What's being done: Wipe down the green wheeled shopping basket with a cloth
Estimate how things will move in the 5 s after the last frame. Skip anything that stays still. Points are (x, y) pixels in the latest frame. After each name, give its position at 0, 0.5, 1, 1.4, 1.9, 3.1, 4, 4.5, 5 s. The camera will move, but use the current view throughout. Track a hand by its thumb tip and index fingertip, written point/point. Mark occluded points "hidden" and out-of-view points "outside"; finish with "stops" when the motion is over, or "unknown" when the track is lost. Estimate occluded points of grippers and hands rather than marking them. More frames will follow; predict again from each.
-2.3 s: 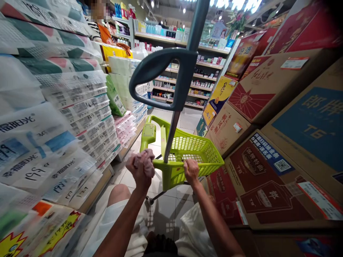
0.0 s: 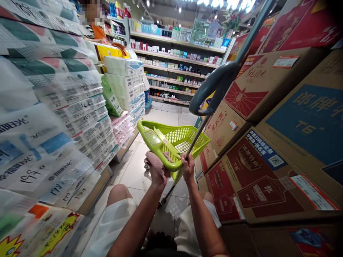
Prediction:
green wheeled shopping basket: (176, 144) (175, 144) (174, 146) (175, 147) (175, 145) (180, 144) (182, 140) (181, 137) (177, 139)
pink cloth: (158, 167) (157, 154) (159, 151) (160, 148) (168, 159) (160, 150) (156, 144) (153, 142) (150, 146)
left hand: (156, 150)/(163, 156) (166, 158)/(169, 153) unknown
right hand: (183, 159)/(182, 160) (186, 161)/(184, 162) (195, 163)/(195, 164) (195, 162)/(194, 163) (185, 169)/(183, 171) (197, 164)/(195, 170) (196, 161)/(194, 165) (198, 157)/(195, 160) (202, 157)/(200, 160)

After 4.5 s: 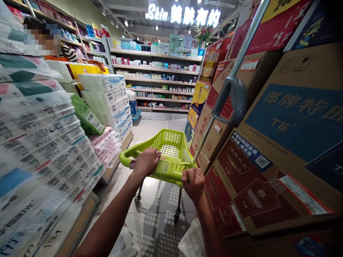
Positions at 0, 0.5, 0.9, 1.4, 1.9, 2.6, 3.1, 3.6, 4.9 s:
pink cloth: (134, 163) (130, 170) (147, 175) (145, 175) (138, 184) (136, 175) (120, 188) (120, 168) (137, 183)
left hand: (158, 155)/(157, 159) (155, 158)/(154, 161) (157, 176)/(158, 170) (154, 176)/(156, 173) (128, 167)/(132, 167) (129, 167)/(134, 164) (146, 169)/(147, 168) (152, 164)/(147, 169) (158, 177)/(159, 176)
right hand: (185, 173)/(183, 177) (190, 172)/(188, 176) (191, 171)/(192, 178) (174, 175)/(173, 169) (177, 171)/(175, 171) (174, 171)/(173, 171) (173, 170)/(171, 170) (175, 171)/(173, 171) (184, 171)/(182, 172)

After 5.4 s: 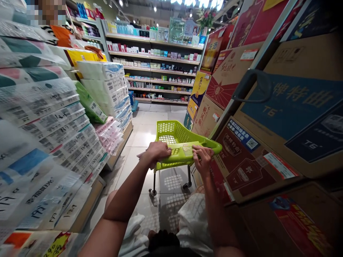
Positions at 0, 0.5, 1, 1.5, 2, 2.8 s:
green wheeled shopping basket: (177, 142) (178, 147) (176, 147) (170, 148) (168, 149) (162, 149)
pink cloth: (145, 156) (161, 165) (165, 155) (176, 166) (174, 168) (159, 165)
left hand: (171, 151)/(165, 156) (160, 155)/(165, 161) (167, 148)/(164, 157) (180, 166)/(175, 173) (180, 167)/(178, 174) (160, 170)/(161, 163)
right hand: (195, 153)/(193, 154) (182, 167)/(180, 165) (187, 165)/(186, 167) (194, 168)/(191, 171) (196, 170)/(193, 172) (192, 165)/(188, 168)

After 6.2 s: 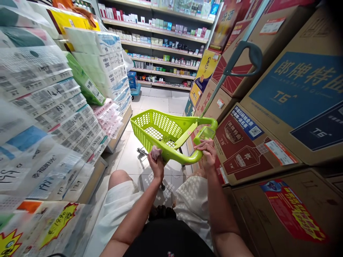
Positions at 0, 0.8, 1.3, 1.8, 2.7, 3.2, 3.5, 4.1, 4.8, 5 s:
green wheeled shopping basket: (166, 136) (164, 134) stops
pink cloth: hidden (160, 143) (171, 147) (166, 146) (158, 145) (150, 145) (163, 149) (167, 149) (162, 144) (163, 141)
right hand: (202, 151)/(197, 153) (193, 152)/(191, 155) (190, 146)/(189, 149) (187, 146)/(188, 149) (187, 146)/(187, 149) (187, 146)/(187, 149) (187, 146)/(187, 150) (188, 146)/(188, 149) (188, 146)/(188, 150) (191, 146)/(190, 149)

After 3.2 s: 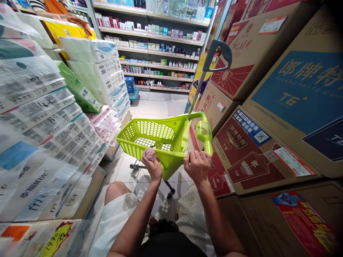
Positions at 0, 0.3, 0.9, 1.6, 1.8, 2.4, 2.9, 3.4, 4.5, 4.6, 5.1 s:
green wheeled shopping basket: (160, 141) (159, 140) (160, 141) (159, 141) (161, 141) (162, 143) (161, 147) stops
pink cloth: (150, 154) (164, 158) (167, 158) (162, 153) (164, 150) (172, 150) (142, 155) (150, 157) (125, 165) (126, 165) (131, 163)
left hand: (155, 154)/(147, 150) (163, 160)/(160, 154) (168, 164)/(170, 159) (166, 160)/(169, 151) (164, 158)/(168, 149) (162, 159)/(173, 151) (148, 162)/(155, 152) (145, 164)/(151, 155) (126, 165)/(122, 159) unknown
right hand: (189, 155)/(189, 158) (189, 155)/(189, 159) (190, 155)/(190, 158) (190, 155)/(191, 159) (193, 155)/(193, 158) (196, 156)/(195, 155) (188, 156)/(187, 158) (177, 157)/(176, 159) (179, 157)/(179, 158) (179, 157)/(179, 158) (187, 156)/(187, 156)

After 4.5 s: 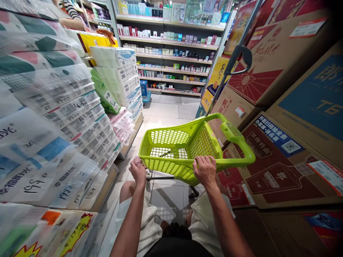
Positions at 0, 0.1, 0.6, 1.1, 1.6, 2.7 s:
pink cloth: (140, 164) (141, 164) (147, 163) (168, 165) (191, 174) (172, 175)
right hand: (195, 161)/(195, 162) (196, 161)/(195, 162) (205, 160)/(204, 160) (220, 160)/(219, 160) (219, 167)/(216, 169) (223, 171)/(218, 171)

